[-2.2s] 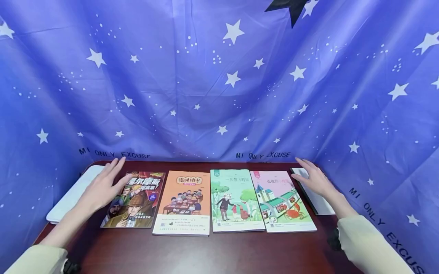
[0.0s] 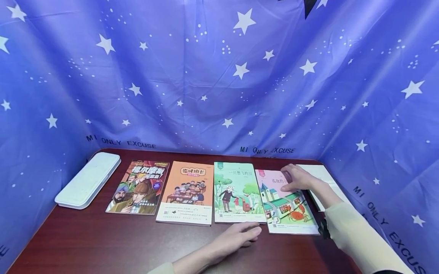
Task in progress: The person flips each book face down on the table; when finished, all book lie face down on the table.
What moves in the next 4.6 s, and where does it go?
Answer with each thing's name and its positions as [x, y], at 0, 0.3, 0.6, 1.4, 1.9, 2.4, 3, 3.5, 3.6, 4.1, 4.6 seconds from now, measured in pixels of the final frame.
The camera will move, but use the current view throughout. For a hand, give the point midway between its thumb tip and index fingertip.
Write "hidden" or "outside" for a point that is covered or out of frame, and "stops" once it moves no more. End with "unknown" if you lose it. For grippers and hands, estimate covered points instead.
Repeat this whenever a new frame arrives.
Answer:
pink book with a crab on the cover: [285, 199] [288, 204] [289, 207] [289, 209] [289, 209] [292, 204] [297, 196] [282, 187] [276, 184] [247, 180] [221, 176]
left hand: [264, 229] [265, 229] [270, 233] [271, 232] [277, 231] [278, 227] [278, 219] [257, 202] [249, 198] [216, 182] [185, 168]
right hand: [285, 181] [286, 184] [287, 186] [289, 188] [289, 187] [299, 173] [309, 161] [301, 157] [298, 157] [278, 159] [262, 164]

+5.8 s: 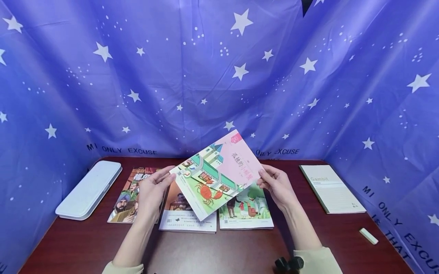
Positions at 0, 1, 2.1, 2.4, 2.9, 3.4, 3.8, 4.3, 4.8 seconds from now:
pink book with a crab on the cover: [217, 174] [219, 164] [220, 170] [220, 172] [220, 173] [222, 172] [222, 170] [224, 170] [227, 171]
left hand: [176, 170] [176, 169] [175, 166] [175, 168] [175, 167] [175, 169] [178, 171] [181, 172] [185, 175]
right hand: [260, 169] [266, 164] [266, 163] [266, 164] [266, 161] [269, 161] [267, 161] [269, 160] [263, 165]

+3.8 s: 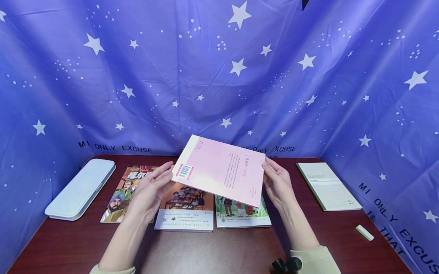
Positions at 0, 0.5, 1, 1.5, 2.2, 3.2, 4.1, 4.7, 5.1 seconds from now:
pink book with a crab on the cover: [219, 168] [222, 168] [224, 169] [225, 168] [226, 170] [232, 174] [253, 187] [266, 191] [279, 192]
left hand: [174, 169] [177, 170] [181, 174] [184, 176] [187, 175] [195, 178] [217, 183] [239, 196] [256, 207]
right hand: [265, 159] [266, 158] [261, 163] [261, 163] [261, 161] [264, 170] [283, 173] [290, 172] [294, 168]

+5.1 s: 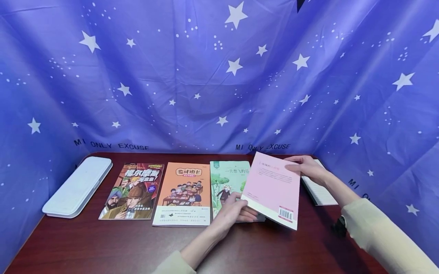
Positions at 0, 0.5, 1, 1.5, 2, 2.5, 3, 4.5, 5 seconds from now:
pink book with a crab on the cover: [273, 189] [280, 190] stops
green illustrated book: [235, 190] [235, 190] [235, 190] [235, 190] [235, 190] [235, 190] [235, 190] [237, 196] [237, 201]
left hand: [251, 203] [270, 218] [280, 220] [281, 220] [279, 222] [275, 219] [252, 205] [210, 222] [208, 228]
right hand: [288, 165] [286, 166] [284, 168] [283, 168] [283, 168] [279, 166] [258, 158] [242, 176] [243, 179]

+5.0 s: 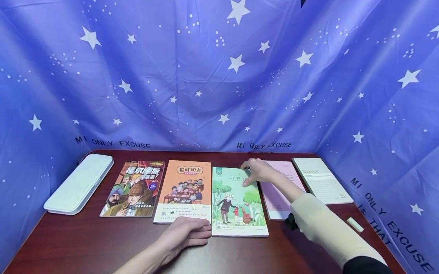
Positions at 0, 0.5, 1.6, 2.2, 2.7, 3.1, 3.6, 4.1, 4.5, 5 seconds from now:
green illustrated book: [238, 199] [238, 200] [240, 202] [240, 202] [239, 199] [237, 195] [229, 182] [224, 174] [222, 170] [222, 167]
left hand: [209, 226] [207, 225] [210, 224] [212, 225] [216, 222] [211, 218] [199, 195] [187, 175] [179, 163] [181, 160]
right hand: [244, 178] [245, 177] [246, 178] [245, 178] [246, 177] [247, 171] [253, 161] [256, 158] [256, 159] [259, 160]

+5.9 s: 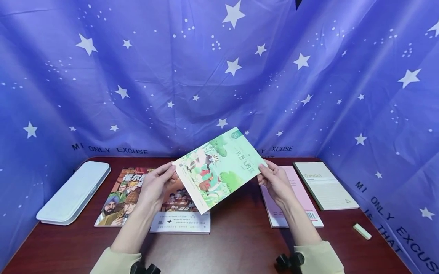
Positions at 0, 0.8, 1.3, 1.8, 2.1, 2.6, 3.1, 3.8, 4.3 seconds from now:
green illustrated book: [219, 168] [220, 161] [219, 159] [221, 160] [221, 164] [222, 164] [224, 164] [226, 162] [227, 168]
left hand: [176, 165] [176, 160] [178, 159] [179, 158] [178, 159] [178, 159] [176, 159] [182, 163] [190, 168]
right hand: [261, 163] [262, 160] [264, 158] [266, 156] [266, 156] [267, 154] [271, 154] [267, 156] [261, 165]

